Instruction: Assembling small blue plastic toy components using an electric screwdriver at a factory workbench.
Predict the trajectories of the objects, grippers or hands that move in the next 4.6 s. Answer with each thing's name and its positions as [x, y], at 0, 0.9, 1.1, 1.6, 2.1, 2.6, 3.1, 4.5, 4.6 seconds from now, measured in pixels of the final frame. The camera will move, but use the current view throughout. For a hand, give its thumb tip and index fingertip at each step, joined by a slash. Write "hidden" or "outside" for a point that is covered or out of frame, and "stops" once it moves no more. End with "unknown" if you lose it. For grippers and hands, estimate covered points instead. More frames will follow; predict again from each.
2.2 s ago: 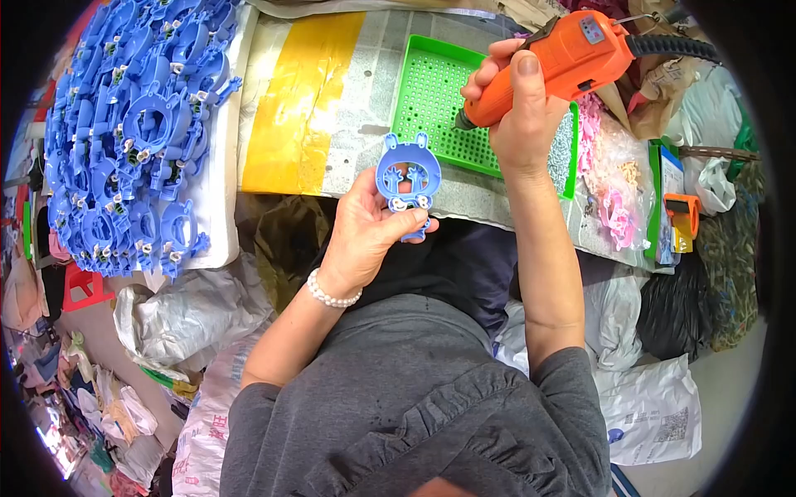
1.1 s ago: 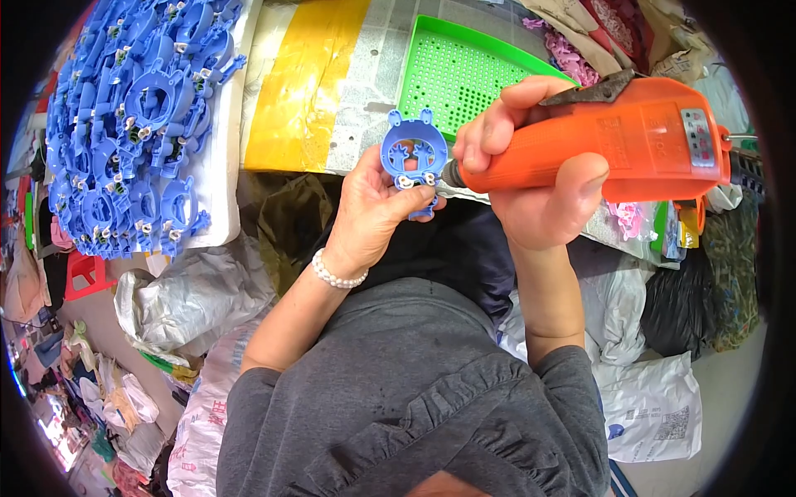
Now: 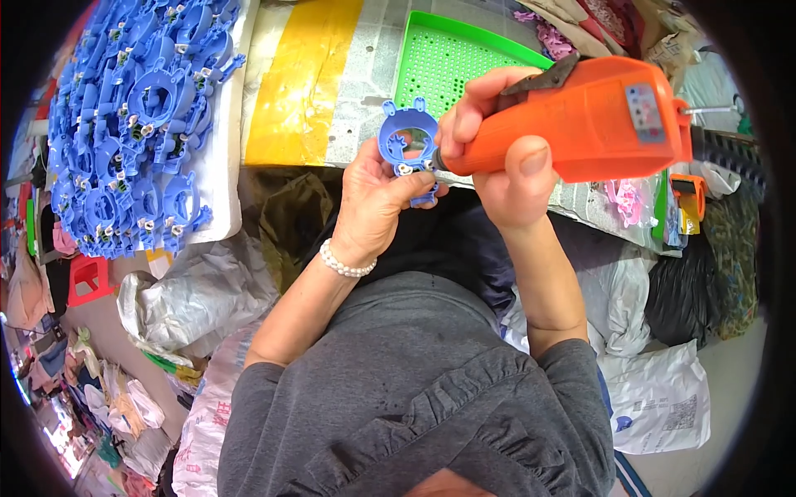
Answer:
orange electric screwdriver: [566, 127] [561, 32] [555, 32] [553, 33] [569, 35] [587, 114] [562, 121] [586, 132] [590, 126]
blue plastic toy shell: [408, 143] [428, 172] [432, 168] [432, 163] [438, 162] [437, 155] [433, 155] hidden hidden
left hand: [430, 172]/[416, 139] [428, 204]/[420, 157] [434, 200]/[426, 153] [436, 192]/[427, 148] [440, 189]/[427, 151] [440, 184]/[430, 147] [441, 186]/[432, 147] [308, 260]/[293, 236] [315, 255]/[304, 233]
right hand: [531, 149]/[473, 89] [535, 21]/[504, 13] [522, 18]/[500, 14] [521, 19]/[499, 15] [552, 24]/[515, 11] [664, 192]/[516, 48] [590, 147]/[471, 73] [640, 174]/[537, 63] [628, 158]/[537, 65]

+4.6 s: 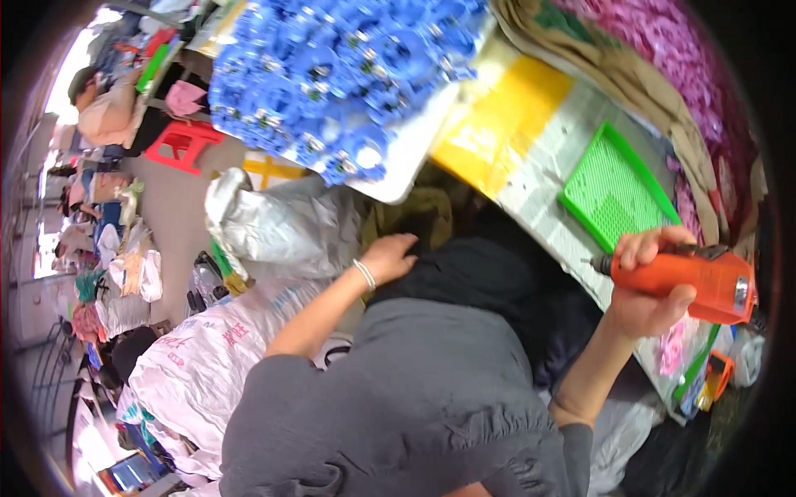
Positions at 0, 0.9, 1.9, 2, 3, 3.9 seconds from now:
orange electric screwdriver: [682, 278] [683, 277] [709, 226] [708, 219] [689, 177] [688, 178]
blue plastic toy shell: [400, 57] [393, 54] [501, 176] [509, 184] [559, 228] [559, 228]
left hand: [413, 259]/[414, 236] [369, 75]/[377, 24] [495, 214]/[500, 144] [506, 227]/[513, 167] [559, 264]/[556, 221] [559, 265]/[557, 221]
right hand: [693, 309]/[671, 221] [677, 291]/[663, 232] [699, 224]/[683, 193] [700, 210]/[684, 185] [675, 158]/[661, 147] [675, 159]/[663, 149]

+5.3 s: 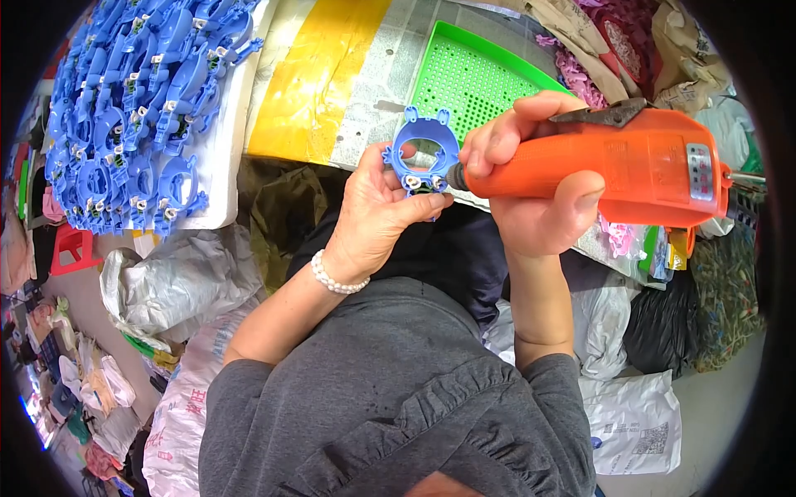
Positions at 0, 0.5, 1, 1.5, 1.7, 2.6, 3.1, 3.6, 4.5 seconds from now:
orange electric screwdriver: [599, 165] [597, 186] [589, 56] [575, 54] [573, 51] [612, 173] [584, 189] [568, 240] [611, 183]
blue plastic toy shell: [423, 153] [425, 162] [434, 168] [436, 169] [436, 170] [439, 165] [443, 171] [447, 184] hidden
left hand: [443, 197]/[416, 149] [440, 206]/[418, 160] [443, 209]/[422, 164] [441, 210]/[423, 165] [443, 210]/[425, 165] [448, 212]/[434, 165] [455, 222]/[440, 172] [449, 232]/[432, 184] [299, 252]/[293, 230]
right hand: [612, 193]/[512, 95] [594, 231]/[506, 128] [565, 38]/[539, 29] [552, 38]/[528, 31] [545, 33]/[522, 29] [679, 246]/[573, 93] [636, 254]/[528, 119] [602, 319]/[512, 166] [666, 237]/[593, 107]

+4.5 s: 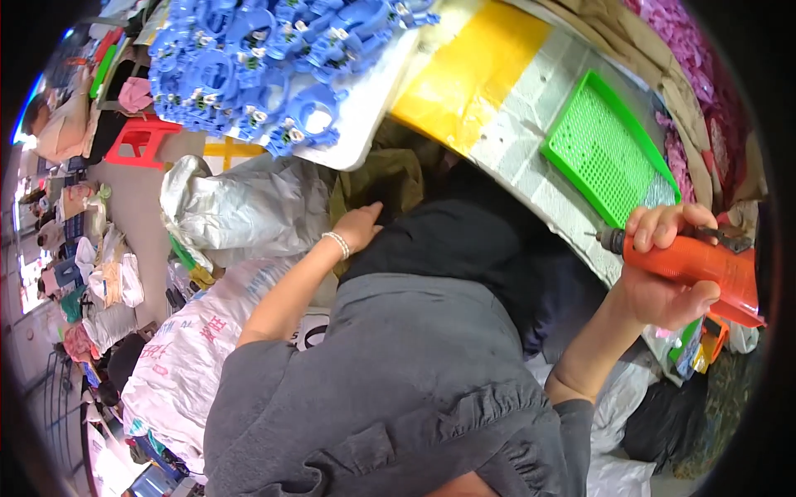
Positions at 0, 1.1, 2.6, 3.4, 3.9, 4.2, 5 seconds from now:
orange electric screwdriver: [690, 263] [690, 214] [692, 215] [697, 148] [688, 145] stops
blue plastic toy shell: hidden hidden hidden [517, 193] [532, 186] [537, 186] [545, 185]
left hand: [378, 227]/[378, 204] [241, 3]/outside unknown
right hand: [714, 319]/[695, 200] [688, 217]/[671, 170] [685, 214]/[672, 174] [684, 127]/[665, 113] [679, 125]/[658, 112] [681, 128]/[656, 112] [685, 130]/[657, 110]

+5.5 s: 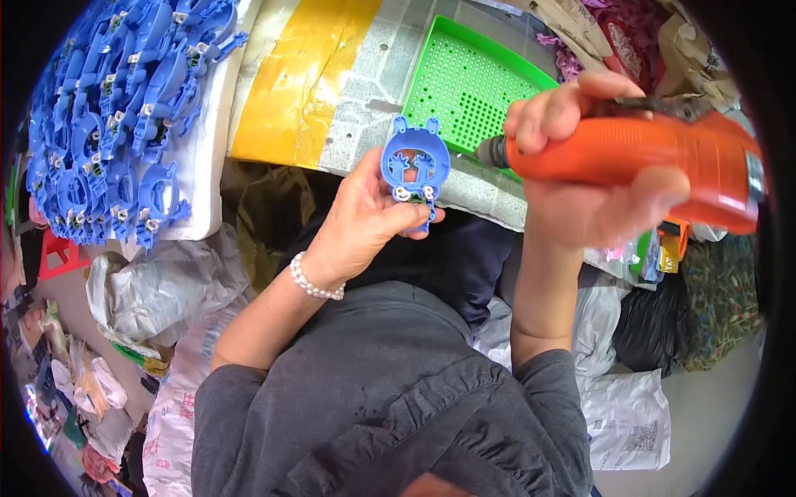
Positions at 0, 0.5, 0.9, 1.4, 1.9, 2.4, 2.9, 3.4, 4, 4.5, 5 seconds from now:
orange electric screwdriver: [632, 159] [601, 209] [590, 214] [616, 223] [584, 50] [577, 48] [593, 54] [638, 221] [609, 246] [599, 266] [622, 224]
blue plastic toy shell: [414, 164] [416, 170] [418, 176] [420, 180] [442, 187] [445, 188] [445, 189] [446, 181] [450, 187] [438, 188] [286, 202]
left hand: [427, 208]/[417, 164] [431, 217]/[421, 168] [435, 223]/[425, 174] [438, 226]/[430, 181] [447, 236]/[440, 179] [449, 237]/[443, 182] [449, 236]/[443, 181] [454, 233]/[449, 179] [463, 235]/[452, 187] [452, 234]/[442, 184] [296, 229]/[279, 201]
right hand: [692, 224]/[587, 72] [644, 287]/[548, 117] [622, 268]/[516, 120] [658, 303]/[559, 136] [575, 34]/[529, 18] [558, 29]/[525, 24] [586, 39]/[539, 20] [689, 295]/[613, 124] [649, 312]/[557, 152] [631, 357]/[561, 182] [685, 299]/[627, 131]

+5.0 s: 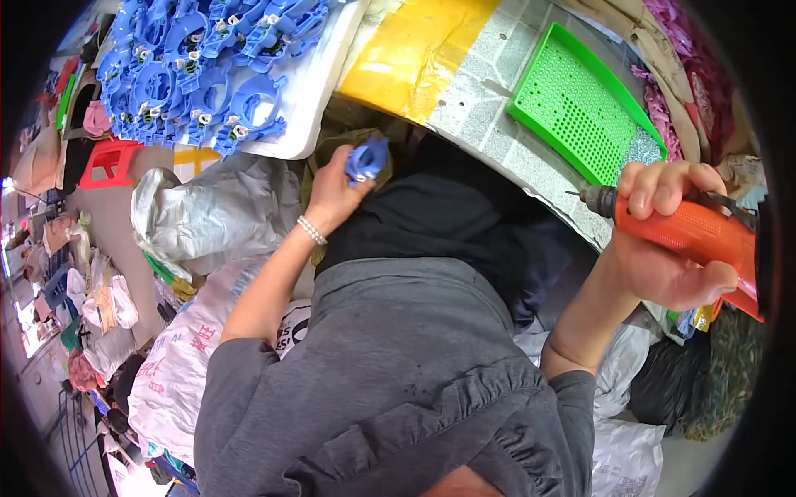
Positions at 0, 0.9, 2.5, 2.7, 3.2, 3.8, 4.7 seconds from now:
orange electric screwdriver: [690, 239] [700, 202] [689, 179] [688, 181] [682, 173] [713, 147] [665, 79]
blue plastic toy shell: hidden hidden outside outside hidden [426, 121] [522, 148]
left hand: [371, 187]/[360, 156] [353, 171]/[345, 117] [140, 12]/[132, 4] [137, 11]/[129, 11] [112, 17]/[109, 17] [412, 195]/[431, 102] [531, 191]/[522, 154]
right hand: [726, 324]/[705, 158] [713, 234]/[674, 135] [690, 195]/[657, 126] [689, 196]/[657, 129] [688, 191]/[653, 123] [708, 136]/[670, 89] [649, 54]/[626, 48]

